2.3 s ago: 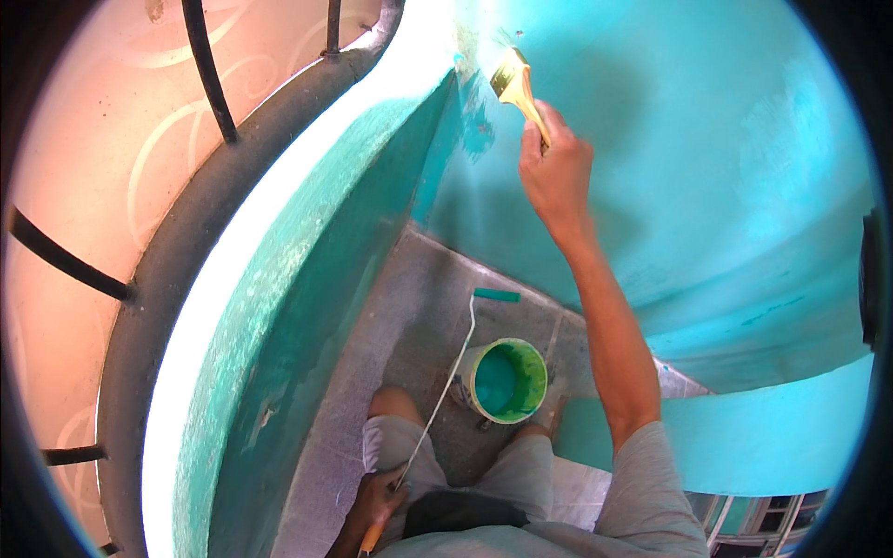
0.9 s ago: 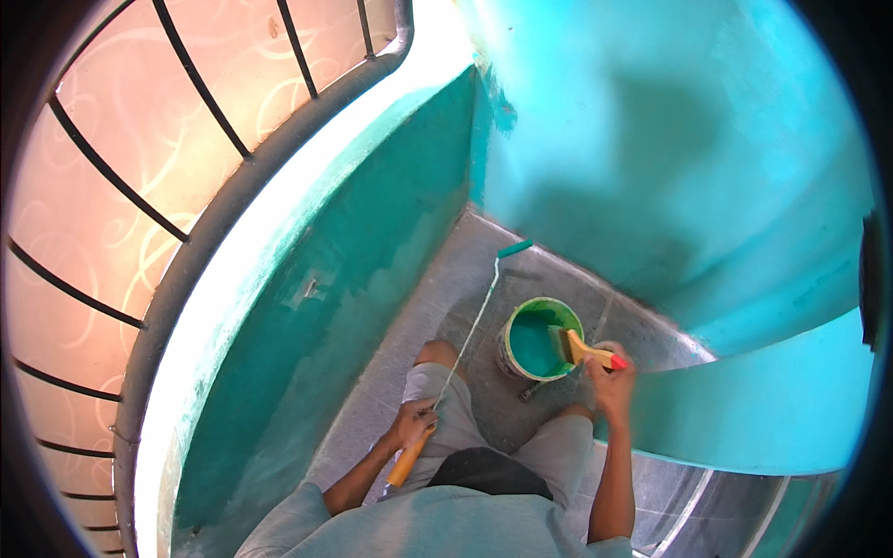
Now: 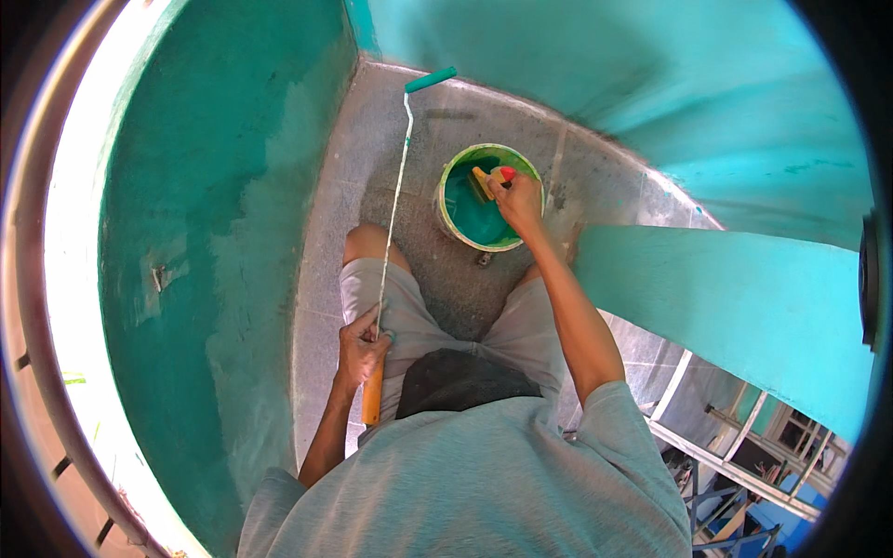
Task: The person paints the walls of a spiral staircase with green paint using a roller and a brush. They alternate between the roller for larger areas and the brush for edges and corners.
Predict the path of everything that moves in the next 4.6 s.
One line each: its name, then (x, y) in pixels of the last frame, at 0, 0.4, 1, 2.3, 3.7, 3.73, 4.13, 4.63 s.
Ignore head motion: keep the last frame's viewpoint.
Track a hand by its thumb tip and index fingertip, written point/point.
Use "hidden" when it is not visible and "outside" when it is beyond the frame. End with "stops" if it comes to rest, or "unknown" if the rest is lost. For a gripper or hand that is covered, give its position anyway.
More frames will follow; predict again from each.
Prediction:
yellow paintbrush with red tip: (491, 180) (494, 181) (512, 143) hidden outside outside (94, 192) (128, 48)
long paint roller with orange handle: (391, 234) (392, 234) (401, 239) (397, 239) (401, 240) (399, 241) (400, 252) (400, 243)
right hand: (489, 179)/(502, 176) (495, 181)/(505, 177) (527, 141)/(527, 137) unknown

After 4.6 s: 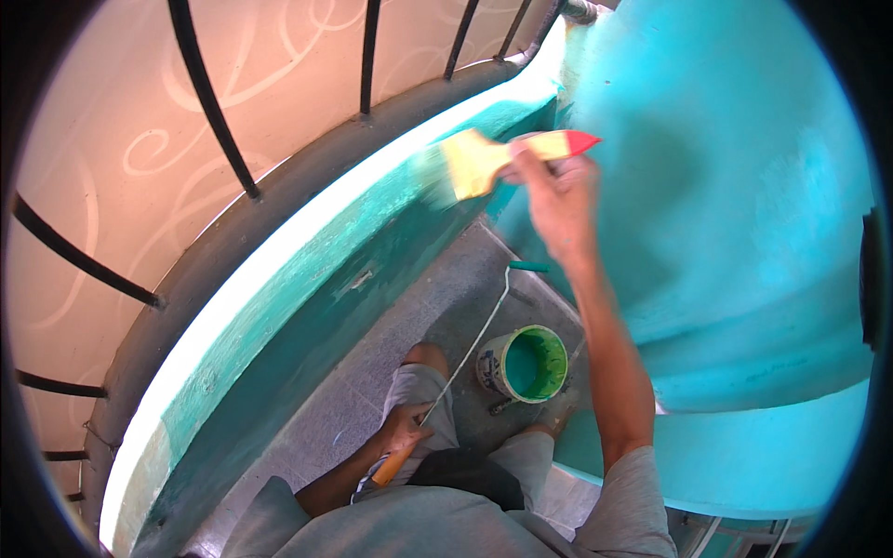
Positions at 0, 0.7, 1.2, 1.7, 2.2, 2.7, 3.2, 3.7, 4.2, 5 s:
yellow paintbrush with red tip: (502, 156) (416, 192) (402, 218) (377, 297) (384, 330) (521, 167) (528, 318) (559, 401) (560, 367) (551, 362)
long paint roller with orange handle: (459, 368) (455, 376) (452, 383) (445, 377) (472, 349) (457, 361) (448, 365) (450, 351) (476, 339) (487, 339)
left hand: (429, 432)/(435, 407) (430, 434)/(435, 410) (431, 433)/(436, 406) (424, 432)/(431, 403) (426, 432)/(432, 401) (421, 432)/(426, 404) (415, 432)/(419, 404) (413, 421)/(421, 396) (435, 410)/(445, 389) (450, 407)/(457, 380)
right hand: (514, 150)/(512, 147) (431, 225)/(417, 201) (416, 247)/(394, 219) (378, 321)/(379, 296) (389, 347)/(398, 334) (528, 181)/(536, 176) (555, 329)/(550, 320) (580, 421)/(571, 415) (569, 393)/(563, 387) (561, 389)/(556, 385)

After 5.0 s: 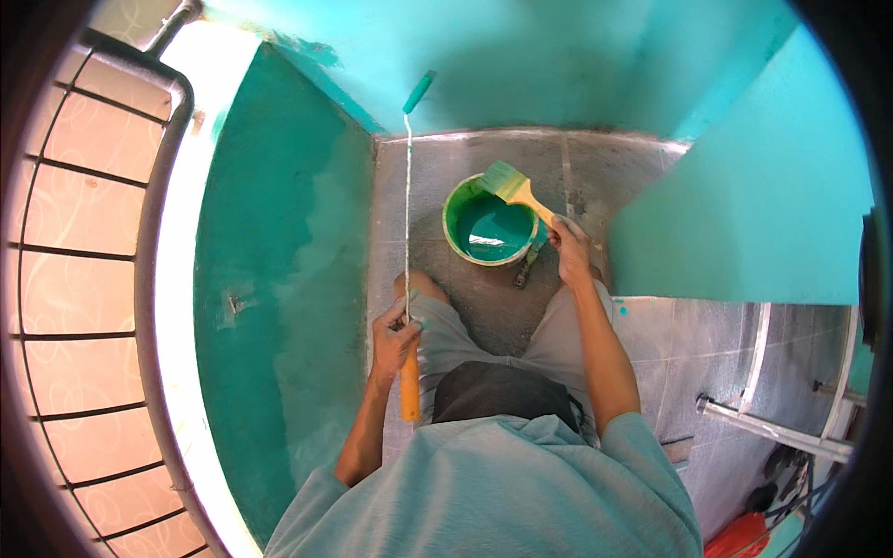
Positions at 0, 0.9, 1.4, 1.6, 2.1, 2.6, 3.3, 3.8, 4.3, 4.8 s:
long paint roller with orange handle: (407, 240) (446, 239) (549, 267) (591, 301) (595, 343) (571, 318) (578, 312) (581, 322) (579, 325) (498, 274)
small crumpled gray rag: hidden (471, 294) (539, 309) (438, 313) hidden hidden hidden (384, 386) (345, 360) (344, 364)
left hand: (420, 323)/(414, 294) (473, 292)/(471, 277) (540, 313)/(541, 303) (451, 321)/(443, 304) (372, 296)/(391, 293) (391, 354)/(398, 352) (419, 398)/(415, 396) (392, 381)/(386, 380) (349, 353)/(345, 353) (352, 354)/(341, 351)
right hand: (555, 218)/(551, 217) (474, 362)/(481, 309) (605, 390)/(607, 349) (658, 444)/(662, 400) (656, 450)/(660, 399) (637, 390)/(627, 348) (633, 369)/(622, 330) (643, 414)/(640, 371) (640, 437)/(644, 411) (574, 390)/(573, 369)

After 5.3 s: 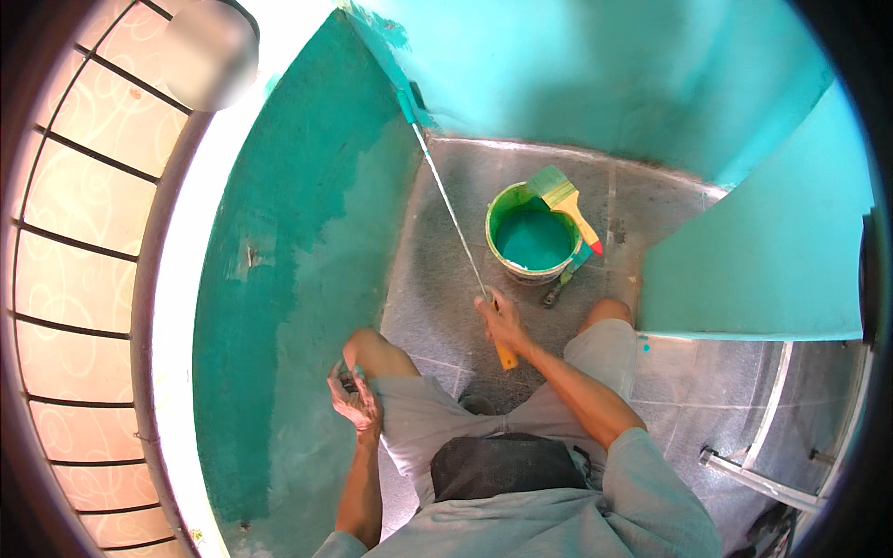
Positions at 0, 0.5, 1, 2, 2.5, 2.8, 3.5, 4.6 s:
long paint roller with orange handle: (456, 226) (444, 246) (450, 237) (454, 245) (454, 282) (464, 234) (456, 260) (455, 239)
small crumpled gray rag: (347, 379) (348, 383) (342, 372) (395, 382) (418, 386) (377, 334) (400, 331) hidden
left hand: (356, 368)/(342, 362) (356, 370)/(341, 366) (344, 363)/(345, 362) (415, 399)/(404, 397) (431, 394)/(419, 382) (386, 341)/(384, 335) (408, 337)/(401, 330) (425, 346)/(415, 339)
right hand: (479, 300)/(480, 290) (472, 317)/(477, 302) (475, 309)/(478, 301) (474, 316)/(473, 313) (485, 355)/(483, 345) (479, 292)/(480, 286) (475, 326)/(474, 321) (479, 317)/(480, 310)

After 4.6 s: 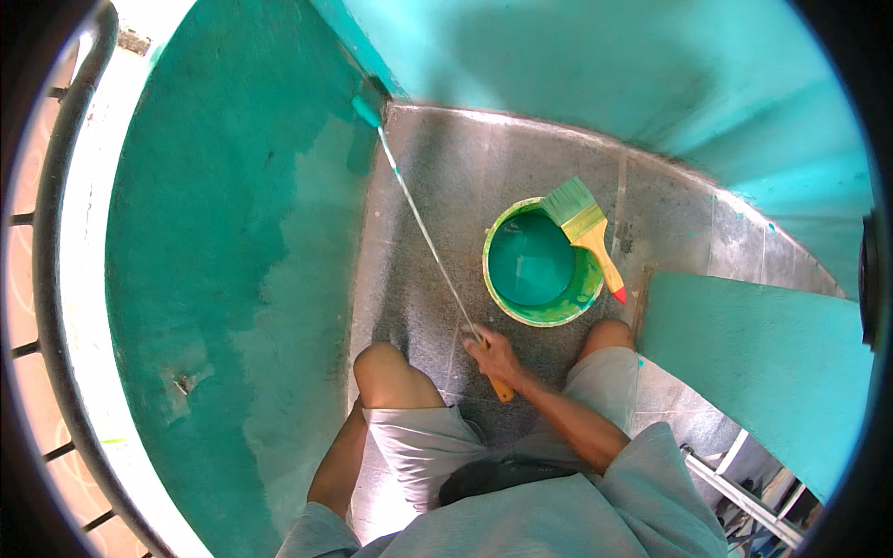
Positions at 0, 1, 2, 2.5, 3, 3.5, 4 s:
long paint roller with orange handle: (430, 244) (422, 282) (445, 273) (441, 277) (434, 323) (442, 298) (438, 300)
small crumpled gray rag: hidden hidden (458, 386) (473, 384) (484, 390) stops
left hand: (403, 367)/(390, 358) (396, 361)/(389, 363) (463, 393)/(454, 372) (473, 388)/(462, 367) (482, 394)/(473, 368) (486, 390)/(478, 367) (488, 393)/(479, 376)
right hand: (466, 344)/(464, 330) (470, 386)/(470, 369) (478, 351)/(475, 340) (472, 350)/(465, 340) (474, 397)/(471, 390) (472, 367)/(467, 361) (471, 371)/(465, 363)

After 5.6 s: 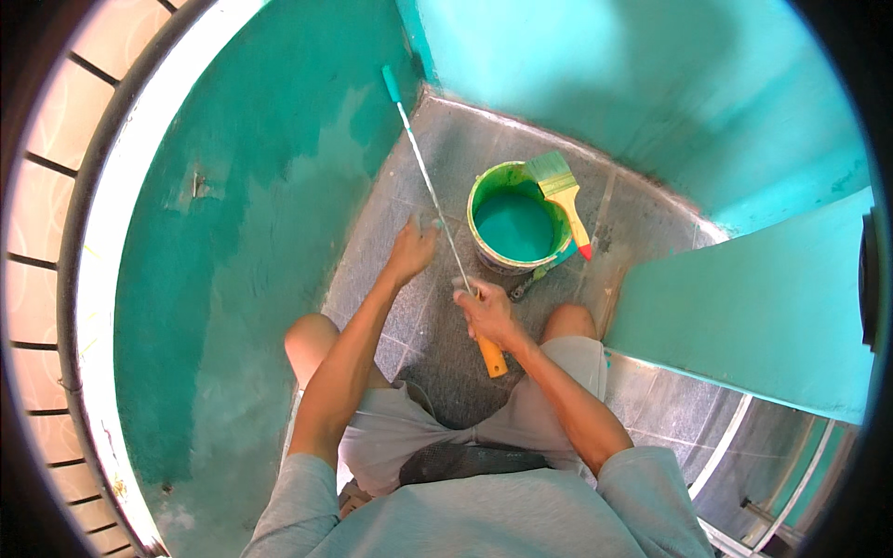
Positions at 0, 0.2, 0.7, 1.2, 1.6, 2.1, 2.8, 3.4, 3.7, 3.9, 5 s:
long paint roller with orange handle: (441, 216) (433, 264) (435, 274) (441, 250) (453, 219) (440, 249) (429, 264) (427, 294) (449, 232) (424, 294) (428, 274)
small crumpled gray rag: (431, 223) (422, 219) (428, 257) (432, 237) (438, 208) (424, 235) (417, 254) (404, 283) (418, 213) (400, 283) (397, 250)
left hand: (433, 226)/(424, 219) (418, 209)/(424, 211) (423, 253)/(434, 253) (432, 231)/(438, 232) (441, 196)/(446, 203) (426, 227)/(431, 238) (415, 250)/(419, 261) (402, 277)/(409, 284) (419, 209)/(425, 213) (397, 277)/(403, 281) (391, 251)/(399, 257)
right hand: (457, 295)/(455, 285) (469, 353)/(464, 339) (533, 404)/(537, 374) (523, 376)/(532, 350) (522, 343)/(531, 314) (550, 371)/(554, 335) (550, 379)/(551, 345) (577, 387)/(576, 353) (572, 357)/(575, 327) (576, 390)/(575, 359) (584, 396)/(584, 360)

